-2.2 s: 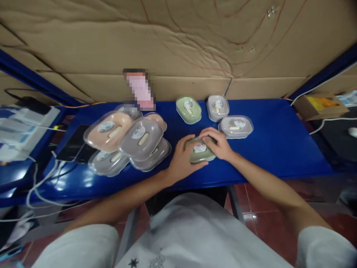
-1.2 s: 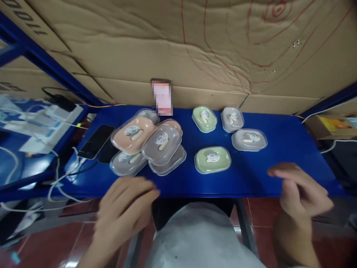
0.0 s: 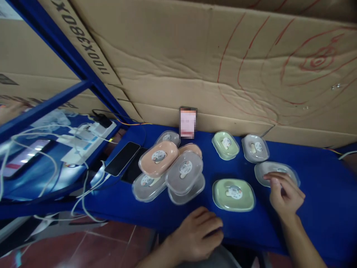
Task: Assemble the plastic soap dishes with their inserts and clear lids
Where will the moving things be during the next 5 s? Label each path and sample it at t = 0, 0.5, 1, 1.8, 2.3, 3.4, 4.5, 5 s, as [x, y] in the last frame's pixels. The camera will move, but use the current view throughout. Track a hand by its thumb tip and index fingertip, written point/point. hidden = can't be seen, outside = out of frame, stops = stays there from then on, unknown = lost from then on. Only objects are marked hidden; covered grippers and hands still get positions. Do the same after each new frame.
clear lid with sticker: [234, 194] [239, 193] [244, 164] [257, 166] stops
green slotted insert: [234, 196] [234, 196] [234, 196] [234, 196] [234, 196] [234, 196] [234, 196] [247, 186]
gray slotted insert: [277, 174] [277, 174] [277, 174] [277, 174] [277, 174] [277, 174] [284, 184] [289, 177]
clear lid with sticker: [255, 147] [255, 147] [255, 147] [254, 146] [272, 144] [287, 153] stops
gray slotted insert: [255, 150] [255, 150] [255, 150] [255, 150] [255, 150] [263, 148] [277, 148] [277, 148]
clear lid with sticker: [225, 144] [225, 144] [225, 144] [225, 144] [225, 144] [245, 136] [244, 133] [244, 133]
green slotted insert: [225, 147] [225, 147] [225, 147] [225, 147] [225, 147] [225, 147] [248, 141] [250, 142]
clear lid with sticker: [185, 170] [188, 170] [212, 161] [215, 155] [211, 155] [207, 143] stops
gray slotted insert: [185, 173] [189, 173] [212, 163] [215, 158] [214, 160] [219, 151] [219, 144] [219, 144]
cream soap dish base: hidden hidden hidden hidden hidden [228, 168] [227, 160] [220, 165]
left hand: [213, 234]/[221, 238] [190, 189]/[188, 176] [210, 172]/[214, 159] [221, 172]/[221, 159] [223, 174]/[217, 160] [220, 162]/[221, 156] [227, 173]/[230, 164] [250, 203]/[252, 192]
right hand: [272, 183]/[264, 183] [242, 210]/[240, 190] [249, 178]/[242, 164] [256, 151]/[257, 140] [272, 144]/[266, 138] [254, 143]/[247, 137] [290, 193]/[280, 182] [295, 197]/[283, 182]

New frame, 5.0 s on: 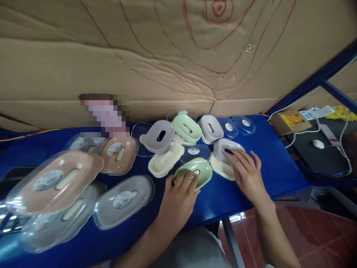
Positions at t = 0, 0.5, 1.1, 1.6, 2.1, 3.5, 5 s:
green slotted insert: [194, 172] [178, 169] stops
cream soap dish base: hidden [195, 223] [200, 192] [185, 216] [193, 198] [214, 129] [214, 129]
gray slotted insert: [229, 151] [237, 151] stops
cream soap dish base: [223, 169] [223, 169] [223, 169] [223, 169] [229, 181] [212, 140] [212, 140]
gray slotted insert: [124, 202] [124, 202] [152, 203] [156, 194] [154, 195] [172, 197] hidden
clear lid with sticker: [123, 199] [123, 199] [152, 201] [157, 191] [156, 191] [191, 134] hidden
peach slotted insert: [56, 182] [56, 182] [56, 182] [56, 182] [56, 182] [56, 182] [161, 155]
clear lid with sticker: [50, 180] [50, 180] [50, 180] [50, 180] [50, 180] [50, 180] [164, 149]
left hand: [197, 188]/[199, 177] [181, 212]/[195, 202] [149, 214]/[149, 198] [168, 215]/[167, 201] [186, 220]/[197, 209] [169, 215]/[170, 197] [160, 174]/[153, 152]
right hand: [235, 167]/[225, 156] [205, 225]/[199, 203] [217, 198]/[212, 183] [202, 221]/[202, 207] [229, 194]/[227, 185] [189, 169]/[181, 154] [178, 172]/[165, 155]

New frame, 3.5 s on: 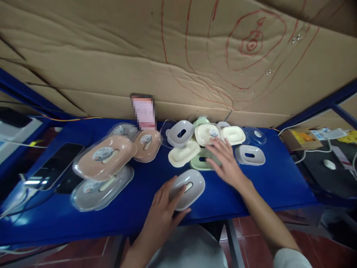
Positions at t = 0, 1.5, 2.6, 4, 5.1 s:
gray slotted insert: [187, 188] hidden [176, 146] stops
peach slotted insert: [105, 157] [190, 146] [220, 128] hidden hidden
clear lid with sticker: [103, 154] [193, 143] [218, 152] [231, 158] [231, 158]
cream soap dish base: hidden hidden [214, 154] [229, 160] [229, 160]
peach slotted insert: [147, 144] [147, 144] [147, 147] [157, 162] [210, 130]
clear lid with sticker: [146, 140] [146, 140] [145, 143] [146, 162] [143, 151]
left hand: [184, 204]/[187, 187] [187, 163]/[189, 142] [150, 157]/[146, 141] [150, 178]/[145, 167] [170, 198]/[171, 191]
right hand: [208, 164]/[203, 150] [203, 162]/[196, 146] [222, 162]/[222, 145] [200, 192]/[194, 180] [214, 153]/[208, 139]

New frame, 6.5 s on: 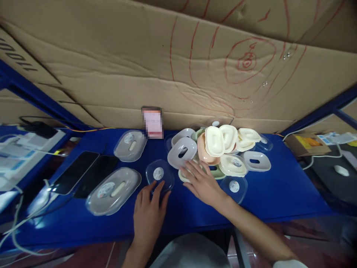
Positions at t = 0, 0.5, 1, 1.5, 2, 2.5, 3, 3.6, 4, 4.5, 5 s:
clear lid with sticker: [159, 175] [178, 190] [182, 201] [234, 160] stops
clear lid with sticker: [110, 191] [110, 191] [110, 191] [159, 202] [167, 187] [176, 139] [170, 149] stops
gray slotted insert: [114, 191] [114, 191] [114, 191] [161, 205] [177, 208] [183, 206] [222, 132] [221, 135] stops
cream soap dish base: hidden hidden hidden hidden hidden hidden [192, 219] [190, 134] [176, 136] stops
clear lid with sticker: [130, 143] [130, 143] [130, 143] [130, 143] [130, 143] [130, 143] [130, 143] [130, 143] [132, 147] [168, 207] [204, 130]
gray slotted insert: [131, 146] [131, 146] [131, 146] [131, 146] [131, 146] [131, 146] [131, 146] [131, 146] [134, 150] [167, 211] [177, 205]
left hand: [167, 191]/[163, 183] [167, 211]/[174, 205] [135, 205]/[130, 192] [154, 215]/[155, 199] [159, 197]/[162, 184] [180, 150]/[180, 137] [185, 230]/[198, 226] [184, 144]/[182, 130] [140, 161]/[125, 150] [158, 227]/[162, 209] [170, 221]/[180, 203]
right hand: [185, 184]/[180, 170] [195, 188]/[185, 185] [190, 224]/[185, 219] [197, 203]/[191, 182] [181, 226]/[177, 213] [187, 229]/[184, 216] [233, 143]/[230, 130] [230, 169]/[233, 152] [235, 177]/[245, 160] [175, 229]/[166, 211] [210, 140]/[207, 128]

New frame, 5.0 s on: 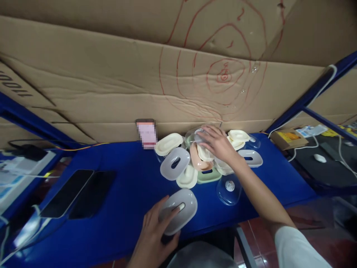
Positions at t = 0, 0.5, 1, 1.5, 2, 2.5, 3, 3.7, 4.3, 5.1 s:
clear lid with sticker: [229, 188] [229, 188] [229, 188] [229, 188] [229, 188] [229, 188] [229, 188] [229, 188] [229, 188] [210, 216]
cream soap dish base: [187, 176] [187, 176] [187, 176] [187, 176] [187, 176] [187, 176] [186, 168] [191, 191] [185, 199] [196, 214]
gray slotted insert: [175, 163] [175, 163] [175, 163] [176, 168] [174, 183] [160, 195] [168, 208] [173, 200] [184, 194] [196, 211]
clear lid with sticker: [223, 158] [223, 158] [227, 161] [229, 164] [233, 163] [241, 158] stops
clear lid with sticker: [196, 136] [191, 142] stops
gray slotted insert: [178, 211] [160, 184] [173, 137] stops
cream soap dish base: hidden [181, 213] [228, 143] [227, 137] stops
left hand: [172, 227]/[181, 208] [162, 198]/[160, 186] [178, 147]/[171, 135] [178, 183]/[174, 172] [163, 197]/[165, 191] [155, 220]/[160, 212] [166, 227]/[165, 222] [173, 220]/[173, 211] [181, 215]/[184, 201] [190, 231]/[191, 202]
right hand: [202, 144]/[199, 133] [184, 246]/[177, 230] [229, 158]/[225, 154] [228, 179]/[228, 163] [233, 174]/[230, 165] [239, 168]/[240, 157] [197, 187]/[188, 182] [198, 212]/[195, 209] [203, 206]/[191, 198] [219, 244]/[212, 220]

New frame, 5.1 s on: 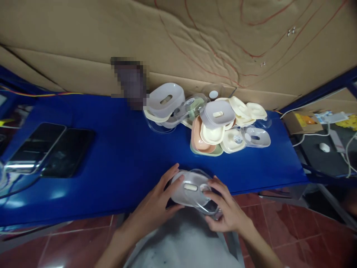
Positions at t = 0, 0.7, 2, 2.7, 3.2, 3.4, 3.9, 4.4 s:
clear lid with sticker: [204, 191] [166, 176] [155, 172] [149, 175] [150, 176] [150, 176] [134, 170] [113, 159]
gray slotted insert: [190, 188] [167, 177] [157, 173] [152, 176] [153, 177] [153, 176] [138, 171] [118, 160]
left hand: [180, 200]/[184, 177] [159, 190]/[159, 170] [151, 188]/[145, 165] [145, 189]/[141, 168] [147, 191]/[143, 170] [148, 192]/[143, 170] [135, 185]/[126, 166] [141, 179]/[139, 164]
right hand: [209, 214]/[204, 195] [182, 188]/[162, 188] [171, 184]/[154, 181] [168, 184]/[150, 180] [167, 186]/[153, 174] [167, 187]/[153, 175] [187, 174]/[187, 160] [204, 158]/[207, 147]

